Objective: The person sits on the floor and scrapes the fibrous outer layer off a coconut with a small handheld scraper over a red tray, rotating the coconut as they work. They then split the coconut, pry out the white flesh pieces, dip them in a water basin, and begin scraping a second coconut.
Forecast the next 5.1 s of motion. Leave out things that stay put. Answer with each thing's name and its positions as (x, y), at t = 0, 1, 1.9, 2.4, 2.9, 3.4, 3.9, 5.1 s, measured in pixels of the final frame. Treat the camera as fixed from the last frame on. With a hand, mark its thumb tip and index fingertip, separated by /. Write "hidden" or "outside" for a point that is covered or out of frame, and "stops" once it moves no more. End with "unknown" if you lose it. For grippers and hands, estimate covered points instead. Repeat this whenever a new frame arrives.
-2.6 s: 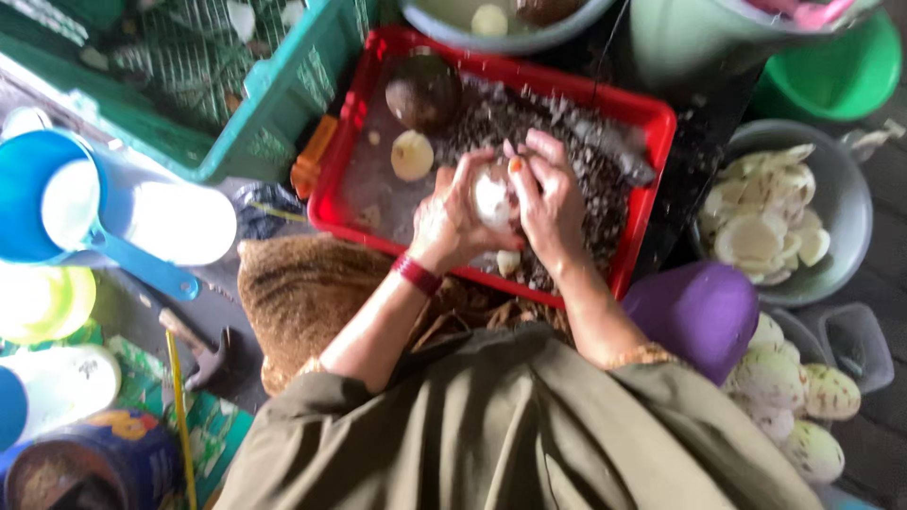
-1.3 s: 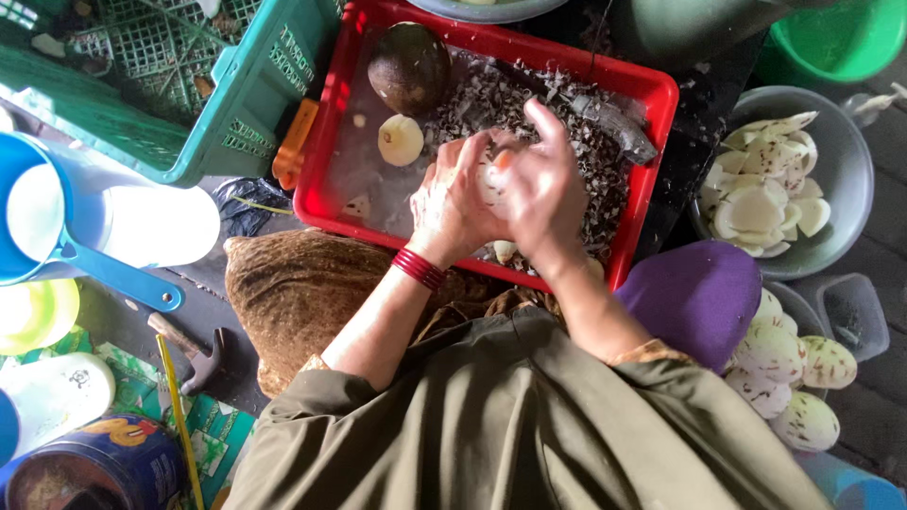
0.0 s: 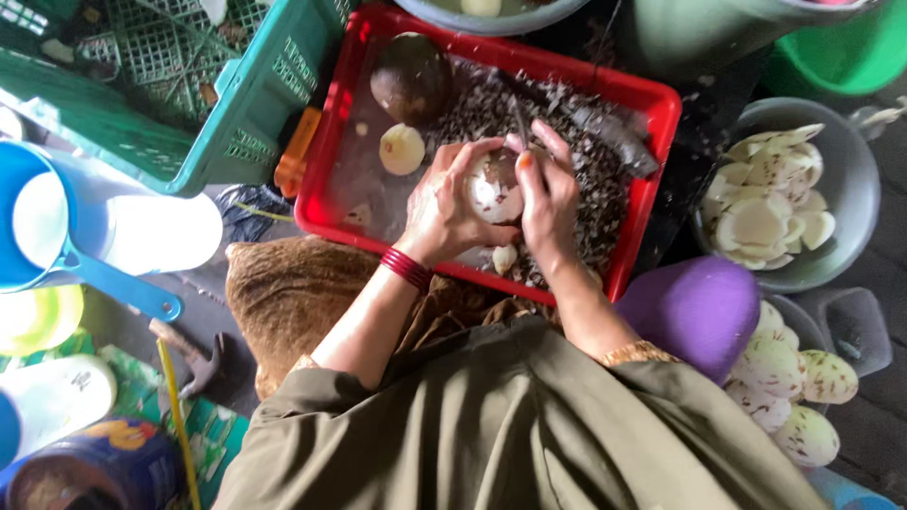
partly peeled white coconut: (492, 187) (497, 199) (506, 207) (498, 193) (494, 201) (507, 202) (503, 186) (505, 188)
left hand: (514, 233)/(499, 138) (506, 241)/(501, 157) (518, 261)/(511, 161) (517, 218)/(501, 144) (524, 230)/(498, 149) (510, 251)/(505, 156) (522, 226)/(509, 139) (520, 221)/(504, 142)
right hand: (531, 147)/(514, 134) (518, 163)/(498, 159) (539, 170)/(523, 177) (520, 183)/(541, 145) (511, 182)/(513, 156) (549, 159)/(531, 154) (523, 175)/(521, 146) (523, 171)/(525, 146)

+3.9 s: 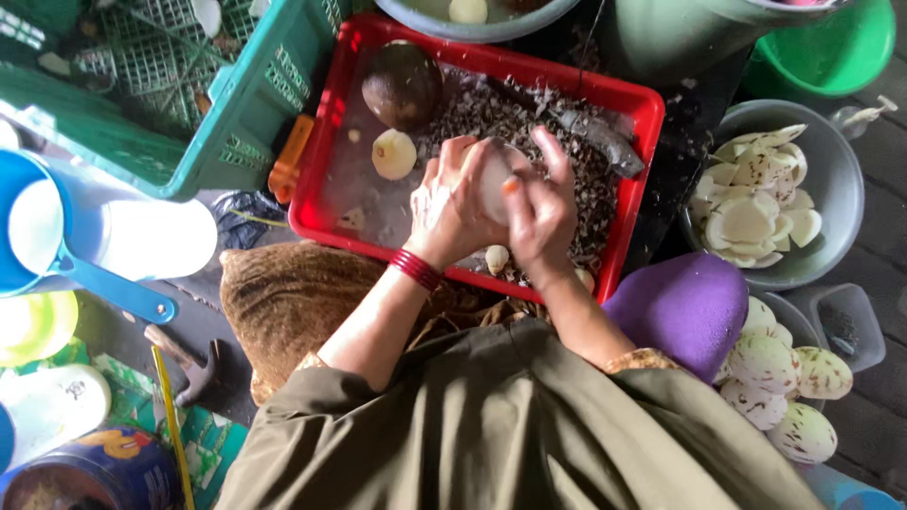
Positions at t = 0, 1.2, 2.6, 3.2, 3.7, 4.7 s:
partly peeled white coconut: (496, 184) (498, 187) (482, 185) (487, 187) (472, 194) (479, 198)
small metal scraper: hidden hidden (529, 114) (499, 108) (501, 112) (506, 118)
left hand: (515, 223)/(501, 139) (514, 218)/(496, 142) (505, 244)/(450, 144) (507, 230)/(476, 141) (506, 209)/(485, 135) (491, 243)/(475, 145)
right hand: (514, 172)/(512, 145) (515, 170)/(517, 146) (542, 143)/(523, 135) (492, 148)/(478, 139) (487, 165)/(514, 124) (515, 147)/(500, 138)

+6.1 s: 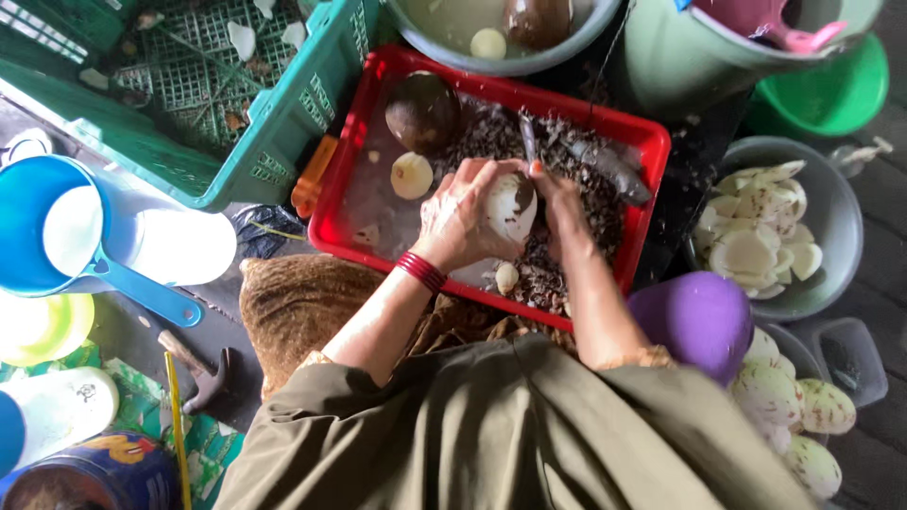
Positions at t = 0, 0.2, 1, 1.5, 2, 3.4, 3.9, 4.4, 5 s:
small metal scraper: (529, 140) (532, 141) (547, 143) (556, 144) (537, 134) (542, 142) (545, 127) (534, 130) (522, 133)
left hand: (513, 253)/(515, 165) (525, 243)/(493, 153) (526, 246)/(505, 162) (512, 261)/(529, 173) (517, 244)/(505, 160) (522, 260)/(472, 165) (526, 253)/(504, 156) (525, 231)/(508, 159) (523, 258)/(509, 167)
right hand: (537, 160)/(523, 168) (541, 181)/(529, 172) (530, 167)/(545, 147) (567, 172)/(544, 169) (529, 172)/(522, 159) (552, 180)/(538, 168) (545, 166)/(531, 160) (516, 195)/(515, 178) (531, 163)/(528, 153)

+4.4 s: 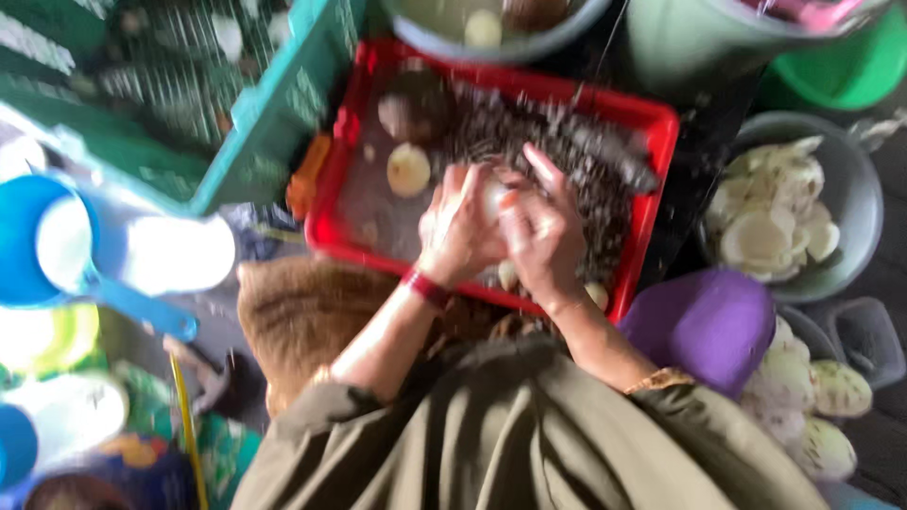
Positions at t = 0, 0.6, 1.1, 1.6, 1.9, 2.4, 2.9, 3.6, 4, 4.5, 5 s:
partly peeled white coconut: (495, 203) (505, 203) (504, 189) (496, 202) (509, 215) (503, 198) (503, 211) (506, 204) (503, 213) stops
small metal scraper: (529, 121) (517, 125) (466, 189) (517, 155) (540, 139) (473, 190) (475, 194) (478, 199) hidden hidden hidden
left hand: (522, 227)/(502, 155) (521, 254)/(503, 162) (521, 228)/(501, 152) (527, 238)/(504, 159) (508, 267)/(516, 177) (526, 244)/(501, 162) (521, 254)/(501, 168) (530, 244)/(506, 166) (517, 248)/(500, 173) (528, 253)/(497, 160) (523, 253)/(508, 170)
right hand: (510, 193)/(509, 174) (527, 157)/(524, 145) (503, 193)/(509, 176) (502, 181)/(505, 168) (552, 171)/(528, 167) (521, 209)/(518, 194) (519, 192)/(513, 173) (512, 218)/(519, 185) (516, 200)/(511, 182) (530, 190)/(524, 174) (521, 189)/(516, 168)

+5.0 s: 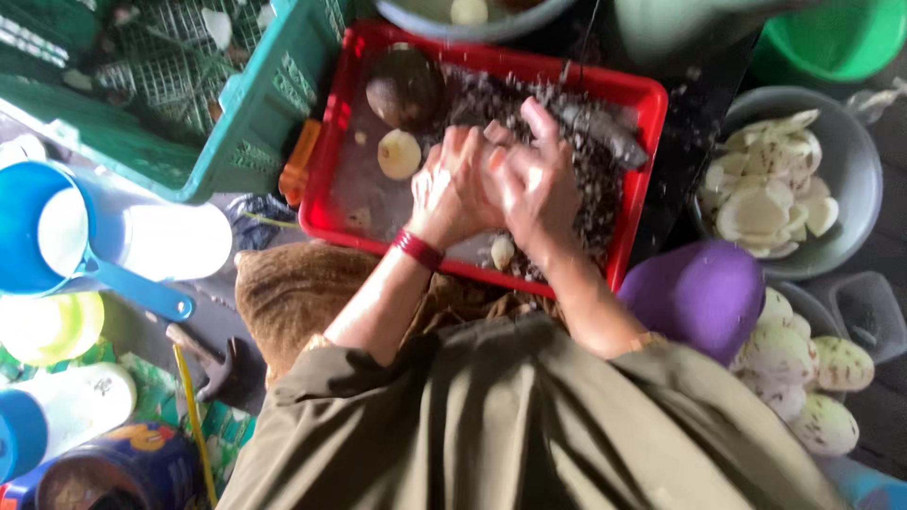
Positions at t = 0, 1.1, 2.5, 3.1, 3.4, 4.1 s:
right hand: (509, 153)/(503, 132) (527, 135)/(515, 131) (545, 129)/(521, 124) (506, 154)/(505, 148) (517, 140)/(508, 133) (508, 140)/(501, 135)

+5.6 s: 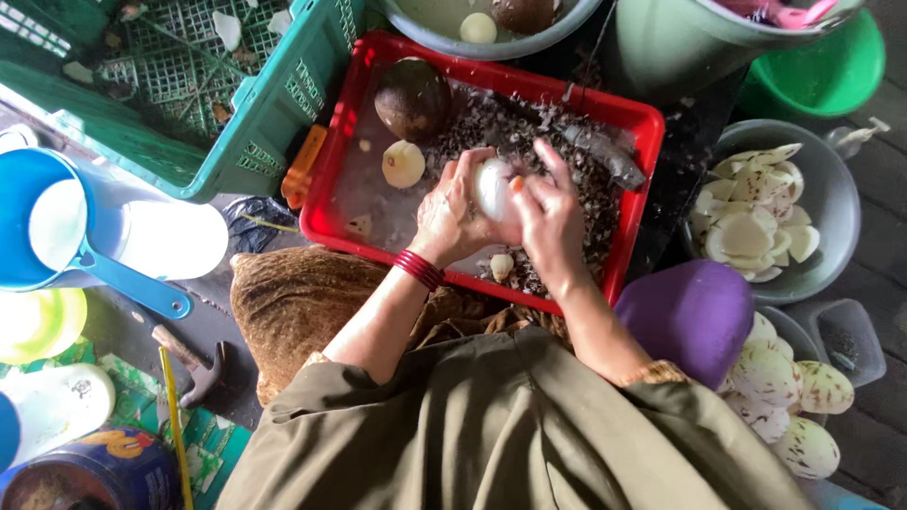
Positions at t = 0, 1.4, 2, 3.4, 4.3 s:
small metal scraper: hidden (514, 139) (497, 133) (476, 191) hidden
left hand: (519, 232)/(483, 150) (517, 242)/(489, 159) (525, 235)/(491, 148) (515, 219)/(496, 138) (524, 227)/(489, 129)
right hand: (520, 181)/(519, 170) (514, 170)/(509, 176) (515, 164)/(508, 165) (499, 185)/(498, 158) (505, 175)/(524, 140)

